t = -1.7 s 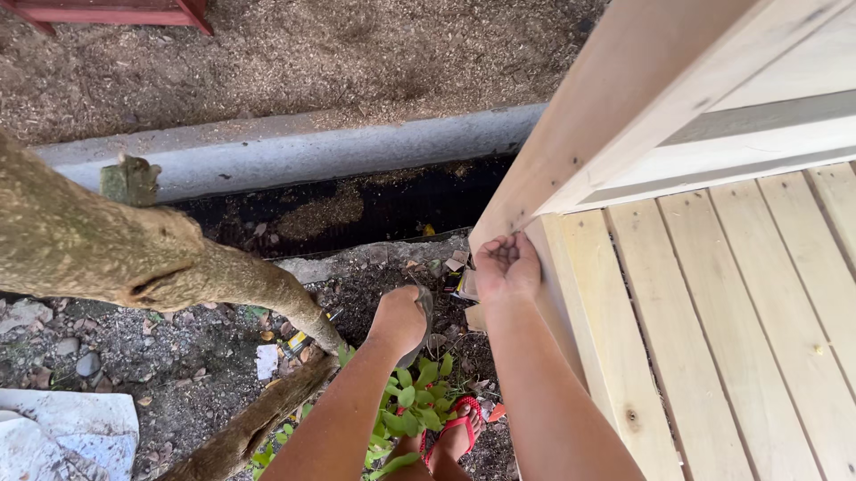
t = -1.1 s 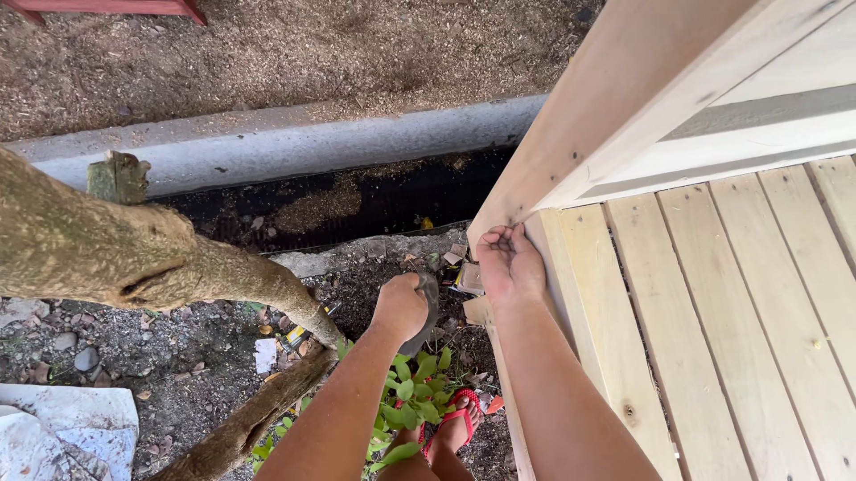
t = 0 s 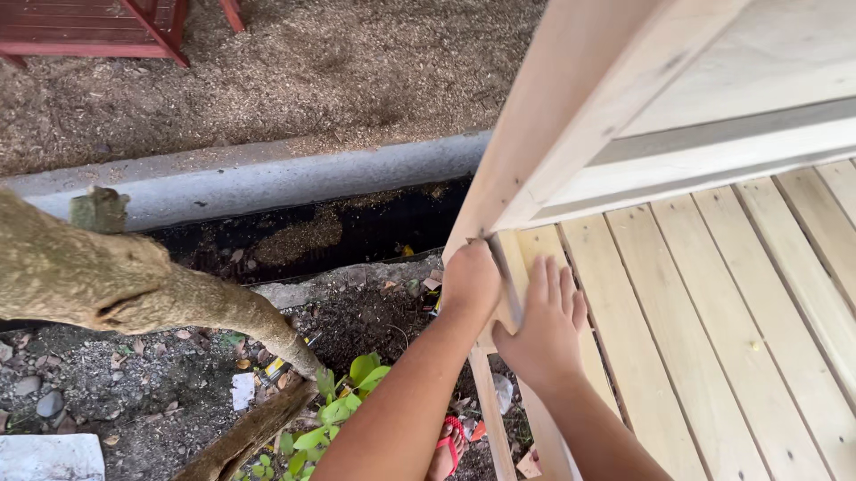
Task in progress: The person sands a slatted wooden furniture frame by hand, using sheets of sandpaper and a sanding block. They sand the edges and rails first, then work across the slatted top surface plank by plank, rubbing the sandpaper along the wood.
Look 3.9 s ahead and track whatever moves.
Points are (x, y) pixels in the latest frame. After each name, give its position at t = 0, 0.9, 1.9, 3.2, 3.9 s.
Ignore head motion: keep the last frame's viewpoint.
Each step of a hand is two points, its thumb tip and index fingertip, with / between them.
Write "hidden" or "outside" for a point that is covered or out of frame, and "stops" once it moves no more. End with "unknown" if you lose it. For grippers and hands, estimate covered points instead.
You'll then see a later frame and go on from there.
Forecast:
black sandpaper sheet with tan backing: (487, 249) (459, 248) (509, 266) (514, 161) (485, 199)
left hand: (483, 254)/(484, 255) (467, 267)/(465, 267) (502, 276)/(497, 247) (515, 197)/(514, 154) (481, 227)/(477, 198)
right hand: (498, 309)/(541, 254) (491, 328)/(521, 268) (530, 304)/(541, 267) (515, 323)/(502, 308) (486, 331)/(466, 321)

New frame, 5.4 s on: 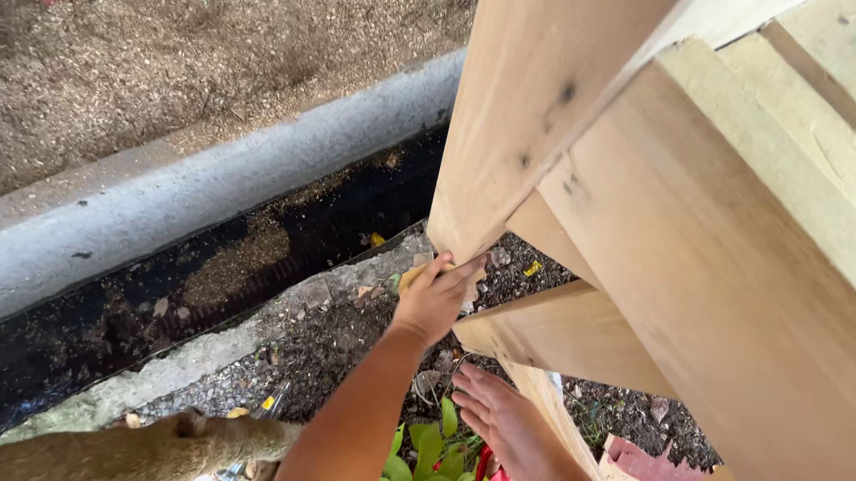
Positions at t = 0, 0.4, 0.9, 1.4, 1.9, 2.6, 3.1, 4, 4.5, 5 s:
black sandpaper sheet with tan backing: (425, 279) (421, 246) (425, 248) (433, 244) (448, 364) (484, 257) (507, 251) (514, 249) (493, 259) (485, 268)
left hand: (458, 292)/(465, 272) (478, 270)/(497, 243) (477, 281)/(492, 248) (477, 282)/(485, 256) (419, 349)/(433, 354) (433, 144)/(462, 140) (438, 152)/(469, 145) (428, 153)/(448, 146) (431, 150)/(456, 142) (444, 173)/(451, 150)
right hand: (481, 375)/(463, 369) (477, 378)/(459, 376) (464, 389)/(444, 384) (473, 392)/(456, 384) (442, 400)/(444, 396) (474, 241)/(483, 218) (486, 261)/(503, 223) (504, 253)/(511, 226) (473, 258)/(486, 228) (512, 259)/(487, 229)

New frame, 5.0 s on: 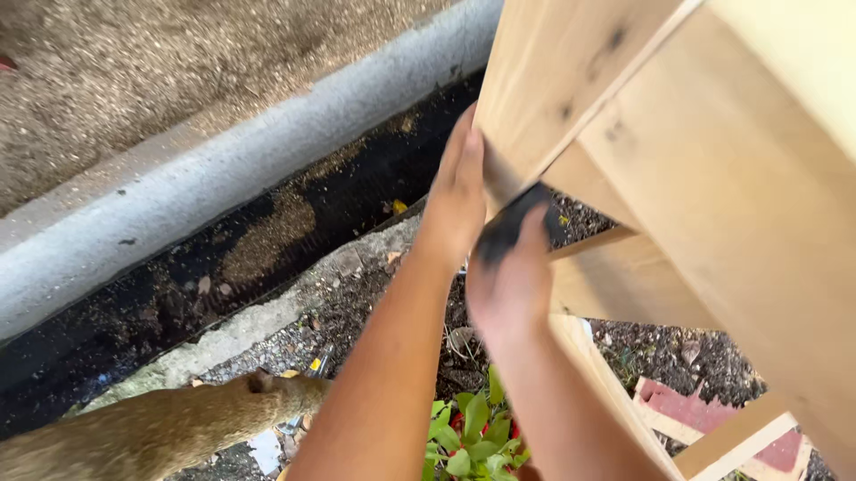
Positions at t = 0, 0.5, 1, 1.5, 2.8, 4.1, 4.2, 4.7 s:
black sandpaper sheet with tan backing: (515, 224) (403, 222) outside (450, 158) (579, 172) (626, 294) (630, 295) (627, 302)
left hand: (472, 132)/(475, 108) (411, 223)/(413, 222) outside (475, 152)/(486, 161) (599, 213)/(581, 164) (521, 146)/(515, 152) (525, 143)/(514, 149) (495, 161)/(490, 161)
right hand: (542, 214)/(515, 186) (525, 303)/(512, 293) (671, 276)/(657, 227) (624, 198)/(676, 107) (653, 160)/(649, 76) (643, 291)/(682, 279) stops

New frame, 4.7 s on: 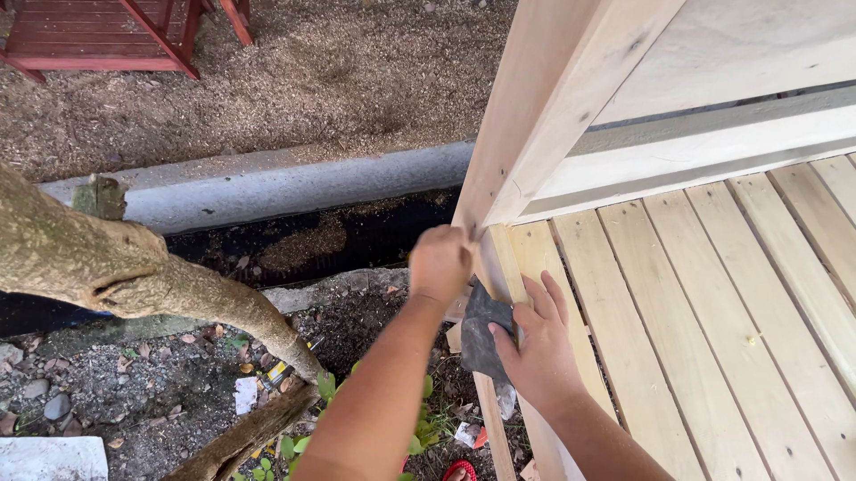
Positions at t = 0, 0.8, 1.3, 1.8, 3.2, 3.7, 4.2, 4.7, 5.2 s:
black sandpaper sheet with tan backing: (487, 331) (428, 302) (466, 226) (470, 223) (518, 250) (487, 262) (489, 269) (514, 330) (555, 404)
left hand: (459, 248)/(457, 247) (447, 296)/(439, 285) (478, 257)/(475, 258) (472, 248)/(473, 252) (507, 263)/(505, 232) (499, 277)/(514, 284) (494, 278)/(507, 281) (516, 340)/(513, 312) (552, 451)/(596, 436)
right hand: (496, 330)/(514, 327) (498, 319)/(526, 272) (493, 322)/(517, 274) (492, 324)/(517, 275) (639, 335)/(615, 305) (558, 340)/(562, 304) (542, 343)/(558, 297) (548, 340)/(552, 298) (677, 355)/(670, 317)

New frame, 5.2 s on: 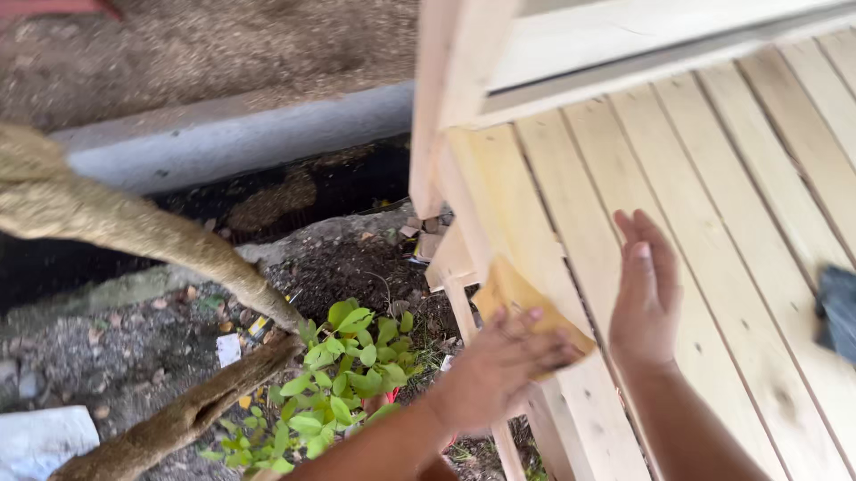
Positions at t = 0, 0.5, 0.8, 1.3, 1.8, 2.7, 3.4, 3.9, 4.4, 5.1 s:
black sandpaper sheet with tan backing: (528, 315) (519, 327) (501, 271) (512, 309) outside (540, 373) (429, 164) (525, 417) outside (526, 409)
left hand: (527, 358)/(568, 339) (541, 366)/(560, 346) (506, 293)/(533, 300) (530, 347)/(548, 332) outside (547, 401)/(507, 349) (435, 186)/(451, 180) (537, 440)/(551, 413) outside (527, 411)/(517, 365)
right hand: (643, 248)/(636, 215) (679, 397)/(675, 359) (660, 417)/(678, 385) (679, 408)/(688, 374) outside outside/(611, 434) (601, 432)/(584, 382) outside outside outside/(587, 431)

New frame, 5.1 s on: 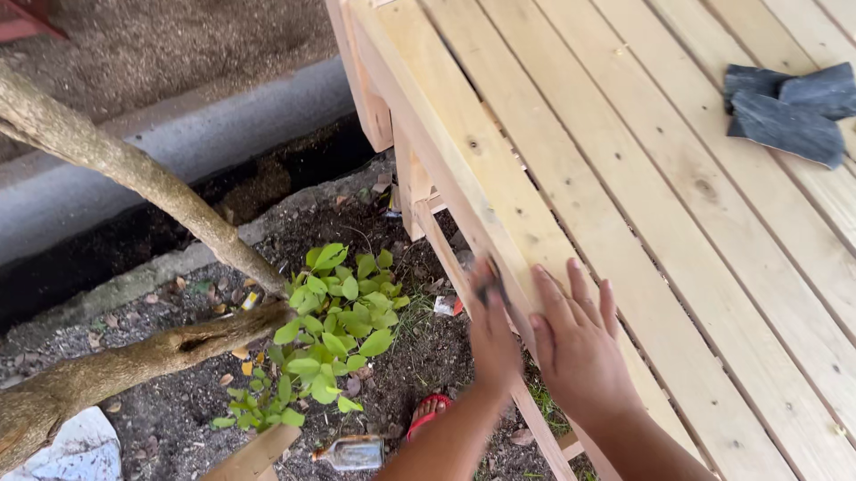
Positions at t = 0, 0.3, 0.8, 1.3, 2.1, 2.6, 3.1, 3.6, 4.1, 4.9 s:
black sandpaper sheet with tan backing: (491, 281) (497, 292) (481, 251) (455, 201) outside (598, 412) outside outside outside (638, 259)
left hand: (489, 278)/(477, 245) (498, 272)/(477, 238) (474, 245)/(455, 229) (460, 203)/(452, 184) outside (615, 446)/(632, 419) outside outside outside (615, 203)/(635, 210)
right hand: (536, 316)/(540, 270) (542, 322)/(547, 275) (547, 320)/(551, 276) (584, 317)/(585, 268) outside outside outside outside outside (629, 405)/(705, 367)

